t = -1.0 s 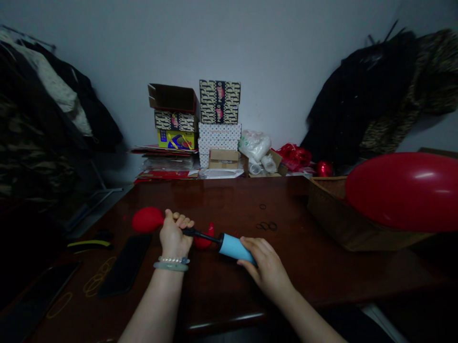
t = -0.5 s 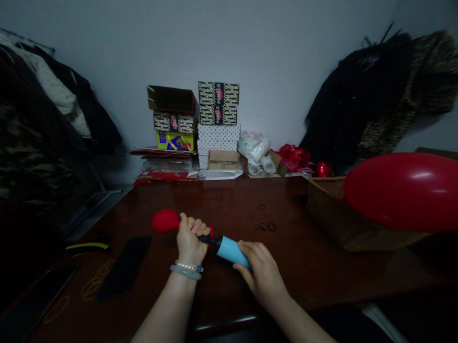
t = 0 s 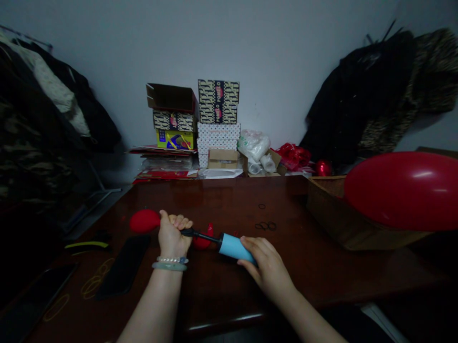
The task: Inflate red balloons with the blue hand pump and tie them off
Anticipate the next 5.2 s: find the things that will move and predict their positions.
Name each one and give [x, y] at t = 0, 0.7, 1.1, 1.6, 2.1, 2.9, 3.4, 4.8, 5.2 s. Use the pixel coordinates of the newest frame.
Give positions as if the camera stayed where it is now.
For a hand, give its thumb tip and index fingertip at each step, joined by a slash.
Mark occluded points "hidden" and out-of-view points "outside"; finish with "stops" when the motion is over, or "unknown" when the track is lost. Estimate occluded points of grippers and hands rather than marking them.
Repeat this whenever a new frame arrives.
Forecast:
small red balloon: [145, 221] [144, 222] [143, 219] [160, 218] [137, 221] [154, 219] [143, 218] [151, 220] [161, 220]
left hand: [163, 208]/[171, 225] [166, 208]/[173, 226] [167, 206]/[171, 225] [182, 207]/[188, 228] [160, 206]/[168, 225] [177, 207]/[183, 227] [164, 205]/[170, 225] [175, 209]/[178, 228] [182, 209]/[186, 230]

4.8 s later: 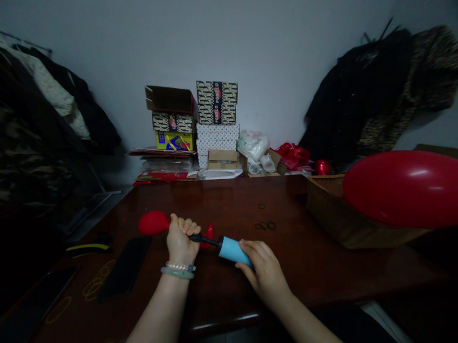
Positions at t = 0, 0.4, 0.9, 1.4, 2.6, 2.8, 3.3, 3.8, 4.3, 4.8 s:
small red balloon: [154, 223] [163, 222] [137, 224] [163, 221] [162, 220] [156, 222] [144, 223] [162, 219] [138, 227] [159, 219]
left hand: [177, 211]/[180, 230] [183, 212]/[188, 232] [160, 209]/[165, 228] [186, 211]/[189, 230] [184, 211]/[190, 231] [177, 210]/[184, 228] [166, 210]/[172, 227] [184, 210]/[191, 229] [160, 211]/[167, 228] [181, 208]/[185, 229]

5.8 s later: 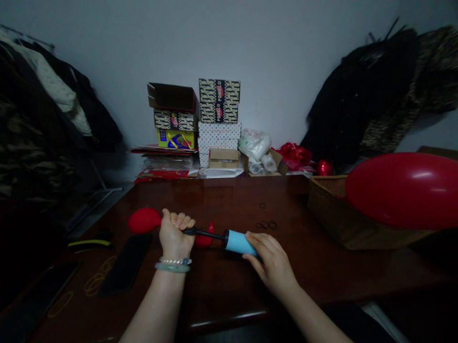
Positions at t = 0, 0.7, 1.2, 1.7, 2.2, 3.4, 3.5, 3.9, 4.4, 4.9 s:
small red balloon: [145, 221] [156, 219] [146, 221] [163, 219] [145, 222] [143, 222] [147, 222] [165, 219] [137, 222] [157, 220]
left hand: [167, 206]/[173, 226] [176, 208]/[182, 226] [170, 208]/[176, 225] [183, 209]/[190, 228] [167, 208]/[174, 225] [164, 207]/[171, 225] [168, 208]/[175, 225] [185, 208]/[192, 228] [159, 208]/[167, 224] [176, 209]/[183, 225]

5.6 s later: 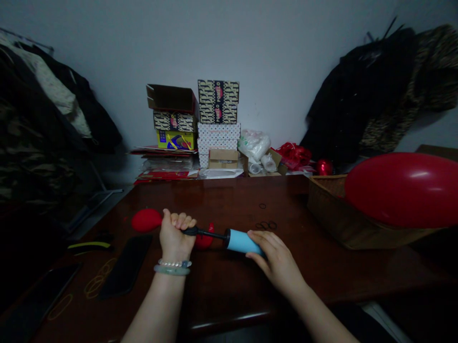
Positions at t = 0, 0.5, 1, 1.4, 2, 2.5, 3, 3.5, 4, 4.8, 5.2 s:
blue hand pump: [236, 240] [231, 243] [229, 241] [237, 241] [230, 244] [236, 242] [228, 245] [234, 242] [227, 246] [234, 244] [229, 245]
small red balloon: [147, 220] [164, 217] [156, 222] [147, 226] [163, 226] [136, 218] [161, 215] [137, 217] [159, 215] [138, 219] [160, 216]
left hand: [168, 208]/[172, 227] [185, 208]/[191, 229] [174, 204]/[180, 227] [168, 205]/[175, 227] [183, 205]/[189, 230] [157, 203]/[165, 226] [184, 206]/[188, 230] [161, 204]/[166, 226] [184, 206]/[186, 229] [160, 205]/[166, 227] [182, 207]/[187, 229]
right hand: [250, 254]/[247, 235] [244, 257]/[242, 237] [244, 257]/[242, 236] [249, 255]/[246, 235] [240, 260]/[241, 235] [249, 256]/[246, 235] [240, 260]/[238, 239] [248, 256]/[244, 235] [240, 262]/[238, 240] [245, 257]/[242, 237] [241, 261]/[239, 241]

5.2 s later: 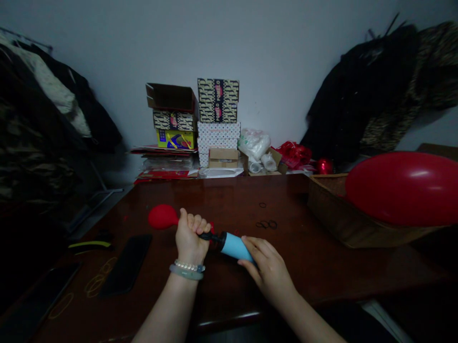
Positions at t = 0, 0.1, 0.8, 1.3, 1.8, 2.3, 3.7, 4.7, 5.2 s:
small red balloon: [162, 216] [162, 216] [140, 219] [163, 217] [140, 220] [163, 219] [161, 218] [165, 217] [140, 222]
left hand: [184, 206]/[189, 229] [185, 207]/[190, 230] [162, 204]/[167, 227] [186, 207]/[190, 229] [162, 205]/[167, 226] [184, 207]/[188, 229] [181, 207]/[185, 228] [185, 207]/[189, 229] [162, 206]/[167, 227]
right hand: [243, 261]/[241, 240] [242, 261]/[241, 240] [246, 258]/[243, 237] [242, 258]/[240, 238] [250, 256]/[247, 234] [242, 258]/[240, 238] [243, 261]/[241, 240] [241, 261]/[239, 240] [251, 256]/[247, 236]

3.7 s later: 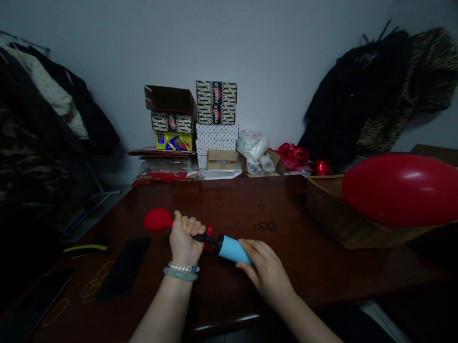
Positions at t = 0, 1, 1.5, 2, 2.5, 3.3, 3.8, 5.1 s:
small red balloon: [158, 220] [163, 219] [137, 225] [149, 222] [154, 222] [154, 220] [143, 220] [136, 222]
left hand: [178, 209]/[182, 231] [183, 209]/[187, 231] [159, 209]/[164, 230] [171, 209]/[173, 231] [174, 210]/[178, 230] [177, 209]/[179, 231] [167, 207]/[172, 229] [159, 207]/[166, 229]
right hand: [241, 263]/[239, 242] [239, 263]/[236, 242] [249, 258]/[245, 238] [245, 260]/[242, 240] [239, 261]/[237, 240] [242, 261]/[239, 241] [243, 261]/[241, 239] [247, 259]/[245, 240]

